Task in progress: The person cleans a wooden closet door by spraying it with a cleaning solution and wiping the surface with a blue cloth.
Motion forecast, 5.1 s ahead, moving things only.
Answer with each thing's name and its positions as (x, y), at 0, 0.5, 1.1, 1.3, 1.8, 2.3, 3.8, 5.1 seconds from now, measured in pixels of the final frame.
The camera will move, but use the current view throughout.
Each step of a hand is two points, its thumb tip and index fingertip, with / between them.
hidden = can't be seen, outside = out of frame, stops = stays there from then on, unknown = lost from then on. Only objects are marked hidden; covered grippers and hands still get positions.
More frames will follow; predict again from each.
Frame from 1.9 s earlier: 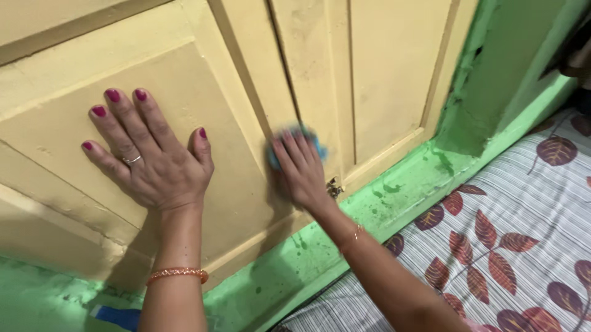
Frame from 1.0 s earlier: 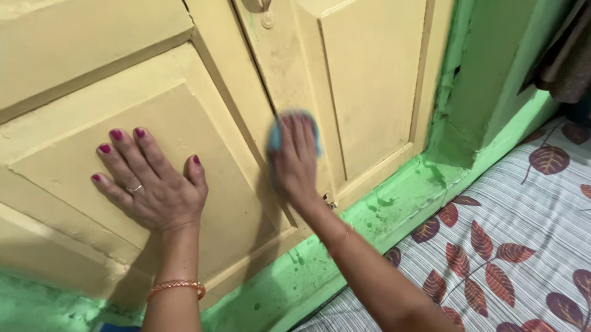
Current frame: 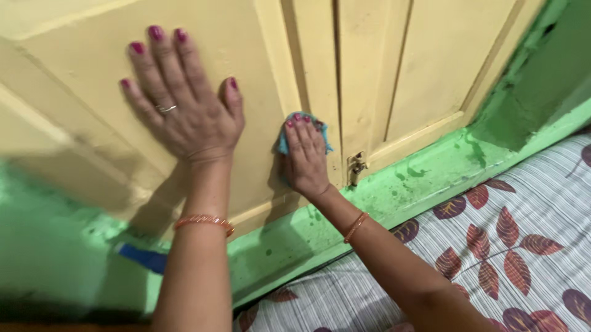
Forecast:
blue cloth: (304, 138) (321, 227) (277, 226) (261, 226) (281, 248) (283, 252) (432, 166) (189, 95)
clear spray bottle with blue nozzle: (150, 261) (150, 261) (213, 315) (209, 331) outside outside (452, 265) (438, 229)
left hand: (221, 75)/(175, 33) (199, 239)/(102, 269) (215, 257)/(195, 231) (213, 253)/(199, 240) (208, 269)/(187, 272) (218, 282)/(199, 287) (439, 239)/(404, 205) (86, 131)/(49, 84)
right hand: (291, 153)/(291, 128) (329, 211)/(324, 201) (290, 201)/(277, 198) (273, 197)/(262, 201) (291, 220)/(281, 222) (292, 224)/(282, 225) (447, 139)/(434, 129) (169, 124)/(146, 94)

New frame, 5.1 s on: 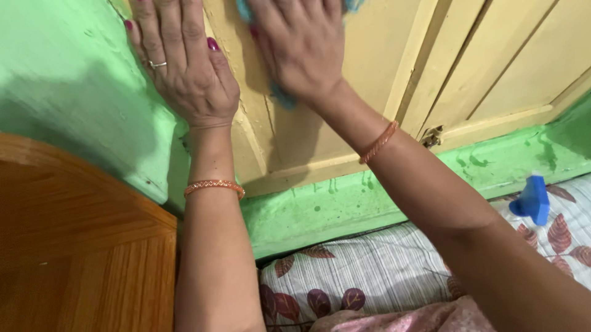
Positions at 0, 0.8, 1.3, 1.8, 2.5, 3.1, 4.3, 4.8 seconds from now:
blue cloth: (291, 28) (301, 159) (375, 150) (282, 175) (288, 171) (390, 153) (285, 180) (333, 168)
left hand: (206, 40)/outside (208, 41)/outside (210, 36)/(202, 14) unknown
right hand: (265, 54)/(253, 19) (292, 180)/(268, 175) (372, 169)/(347, 168) (287, 193)/(264, 191) (281, 193)/(259, 190) (388, 164)/(379, 146) (279, 195)/(275, 172) (320, 178)/(330, 164)

